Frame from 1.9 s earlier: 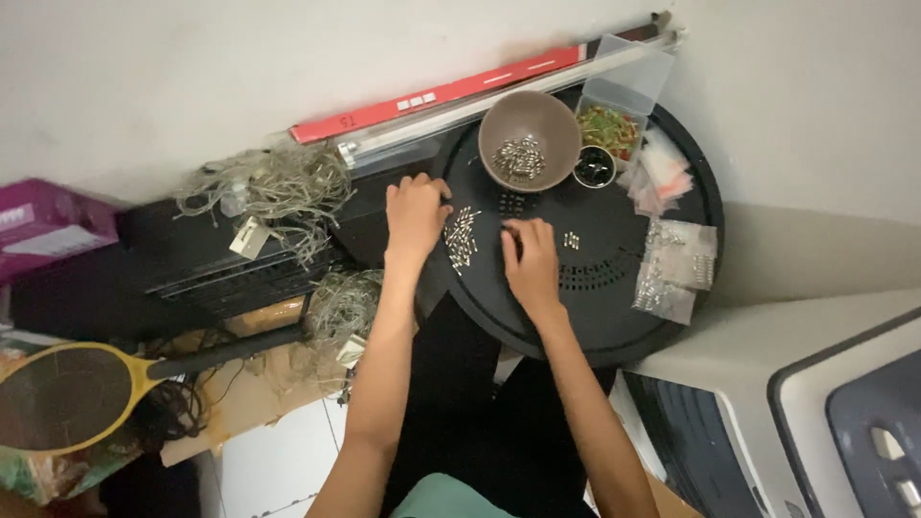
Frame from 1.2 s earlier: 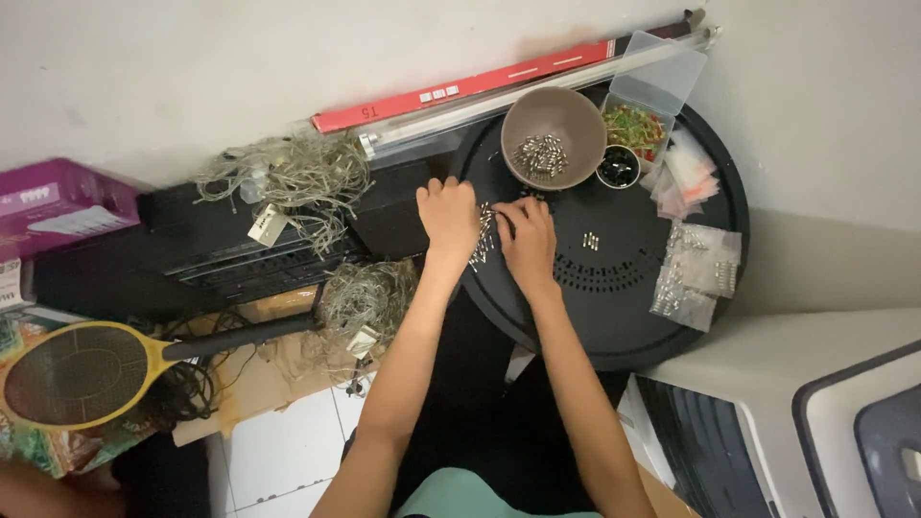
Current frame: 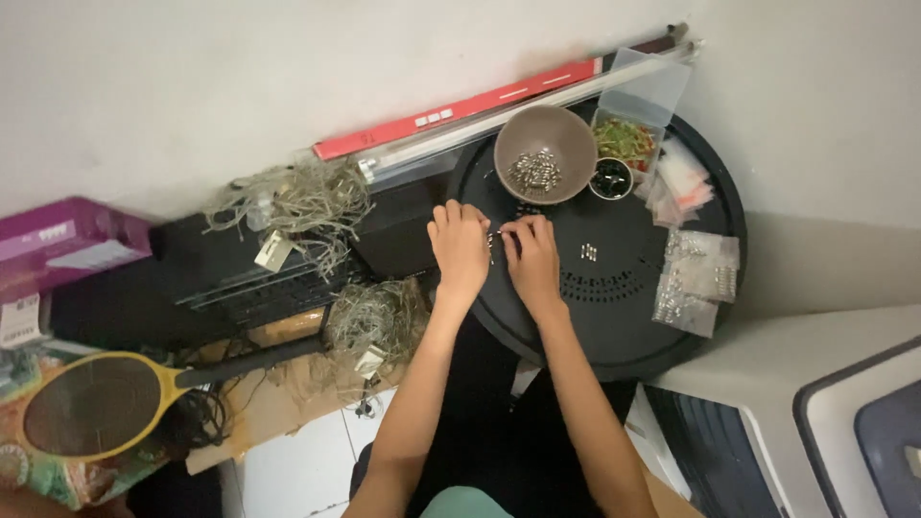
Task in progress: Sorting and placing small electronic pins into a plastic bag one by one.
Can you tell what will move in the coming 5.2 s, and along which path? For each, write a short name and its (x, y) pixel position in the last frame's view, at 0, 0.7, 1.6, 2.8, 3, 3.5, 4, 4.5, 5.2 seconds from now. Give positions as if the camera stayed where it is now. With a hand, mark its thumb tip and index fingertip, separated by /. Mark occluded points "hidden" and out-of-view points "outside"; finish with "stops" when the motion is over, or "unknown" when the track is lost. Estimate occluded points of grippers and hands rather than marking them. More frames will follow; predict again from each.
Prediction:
left hand: (484, 223)/(477, 227) (587, 249)/(576, 248) (581, 261)/(581, 253) (584, 256)/(596, 245) (583, 256)/(596, 247) (588, 258)/(592, 246) stops
right hand: (507, 234)/(505, 233) (610, 258)/(614, 257) (604, 265)/(604, 257) (594, 265)/(604, 254) stops

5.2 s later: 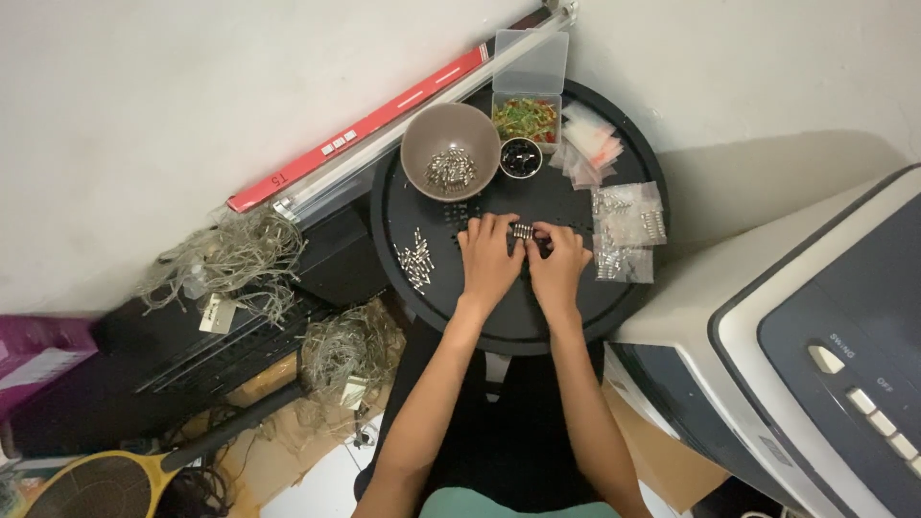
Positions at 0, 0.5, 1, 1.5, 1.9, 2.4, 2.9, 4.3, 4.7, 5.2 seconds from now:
left hand: (517, 240)/(516, 221) (520, 242)/(517, 221) (522, 241)/(519, 225) (523, 240)/(520, 226) (522, 240)/(519, 227) (484, 249)/(483, 233) (398, 254)/(393, 250) (505, 234)/(500, 229) (509, 251)/(502, 235) (507, 241)/(504, 235)
right hand: (528, 242)/(534, 228) (527, 243)/(531, 228) (530, 246)/(535, 229) (530, 246)/(534, 229) (529, 246)/(533, 230) (537, 240)/(533, 229) (441, 244)/(432, 240) (542, 240)/(544, 234) (538, 242)/(536, 230) (542, 240)/(536, 228)

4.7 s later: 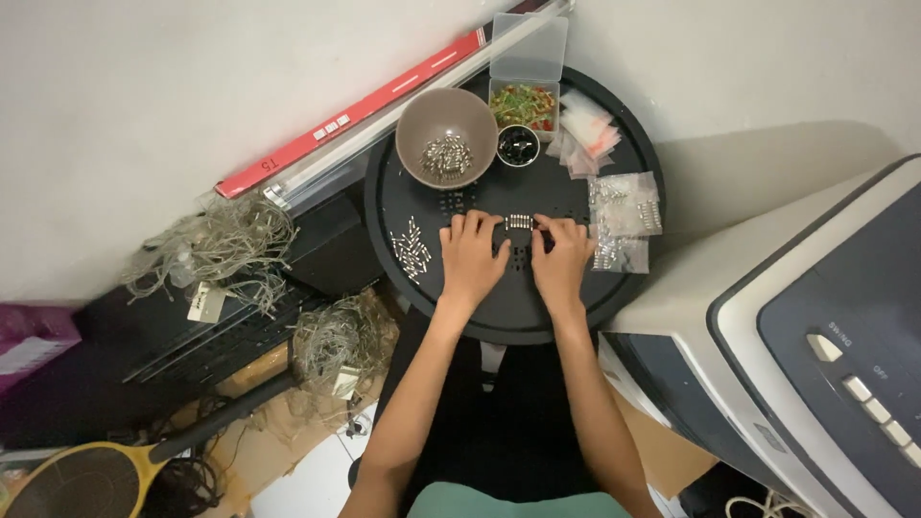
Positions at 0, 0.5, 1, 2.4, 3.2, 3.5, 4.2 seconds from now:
small metal pin: hidden hidden hidden hidden (436, 223) (534, 223) (537, 223)
left hand: (505, 241)/(499, 224) (504, 231)/(500, 225) (505, 229)/(502, 224) (407, 222)/(396, 222) (419, 206)/(408, 201) (485, 211)/(475, 208) (494, 219)/(493, 215)
right hand: (535, 232)/(532, 220) (538, 230)/(533, 218) (536, 231)/(533, 219) (418, 236)/(414, 232) (444, 226)/(441, 224) (538, 226)/(539, 225) (539, 232)/(541, 227)

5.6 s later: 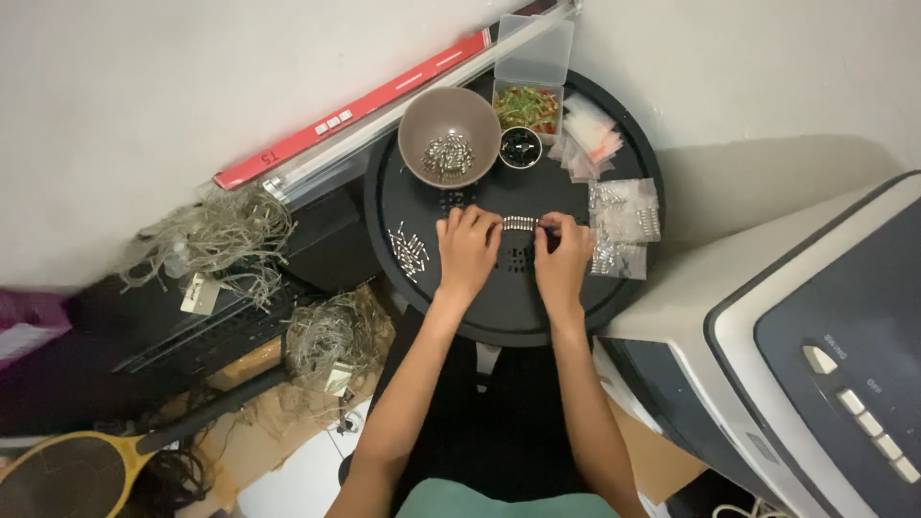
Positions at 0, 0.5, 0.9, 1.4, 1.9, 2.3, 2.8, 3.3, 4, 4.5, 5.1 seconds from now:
small metal pin: hidden (440, 244) (432, 245) (435, 242) (446, 241) (427, 257) (426, 256) (538, 221) (532, 221) hidden hidden
left hand: (498, 226)/(498, 226) (397, 207)/(394, 205) (399, 224)/(393, 223) (416, 215)/(411, 216) (443, 213)/(436, 215) (399, 219)/(390, 219) (403, 220)/(391, 217) (467, 225)/(468, 225) (469, 222)/(472, 226) stops
right hand: (540, 230)/(544, 224) (456, 246)/(455, 242) (438, 247)/(439, 247) (442, 246)/(445, 245) (452, 243)/(454, 243) (432, 254)/(435, 253) (431, 257)/(434, 256) (542, 225)/(544, 222) (530, 225)/(533, 224) (522, 225)/(531, 222) (514, 227)/(531, 220)

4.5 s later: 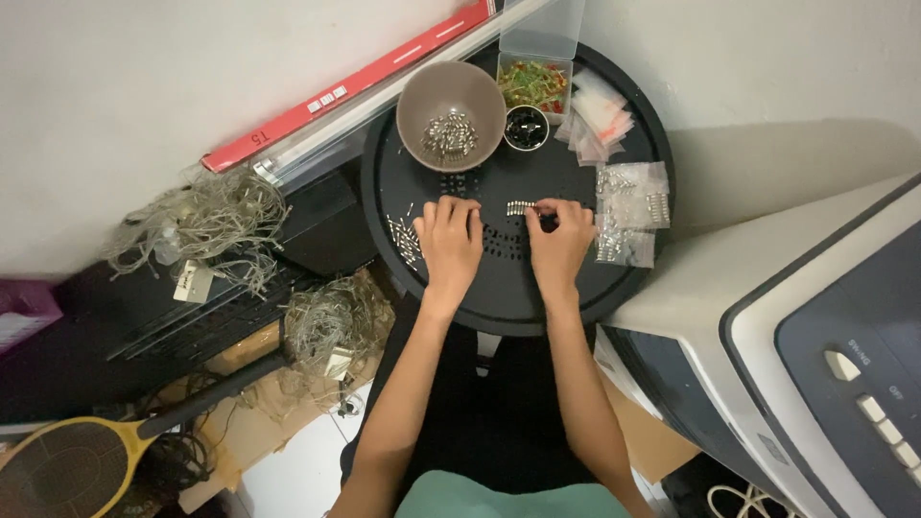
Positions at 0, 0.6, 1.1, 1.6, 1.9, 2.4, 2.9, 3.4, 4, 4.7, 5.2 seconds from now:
small clear zip bag: hidden hidden hidden hidden hidden hidden (638, 103) (547, 187) (529, 207) stops
left hand: (473, 211)/(476, 212) (477, 211)/(481, 213) (476, 212)/(480, 214) (494, 178)/(497, 181) (583, 156)/(580, 158) (609, 98)/(603, 105) (634, 80)/(618, 97) (532, 175)/(537, 175) (519, 186)/(520, 189) stops
right hand: (528, 212)/(537, 209) (519, 214)/(537, 206) (508, 213)/(531, 205) (554, 177)/(558, 173) (622, 155)/(633, 136) (625, 144)/(637, 121) (619, 142)/(638, 116) (574, 162)/(595, 142) (544, 194)/(536, 185) (551, 194)/(546, 194) (544, 194)/(541, 198)

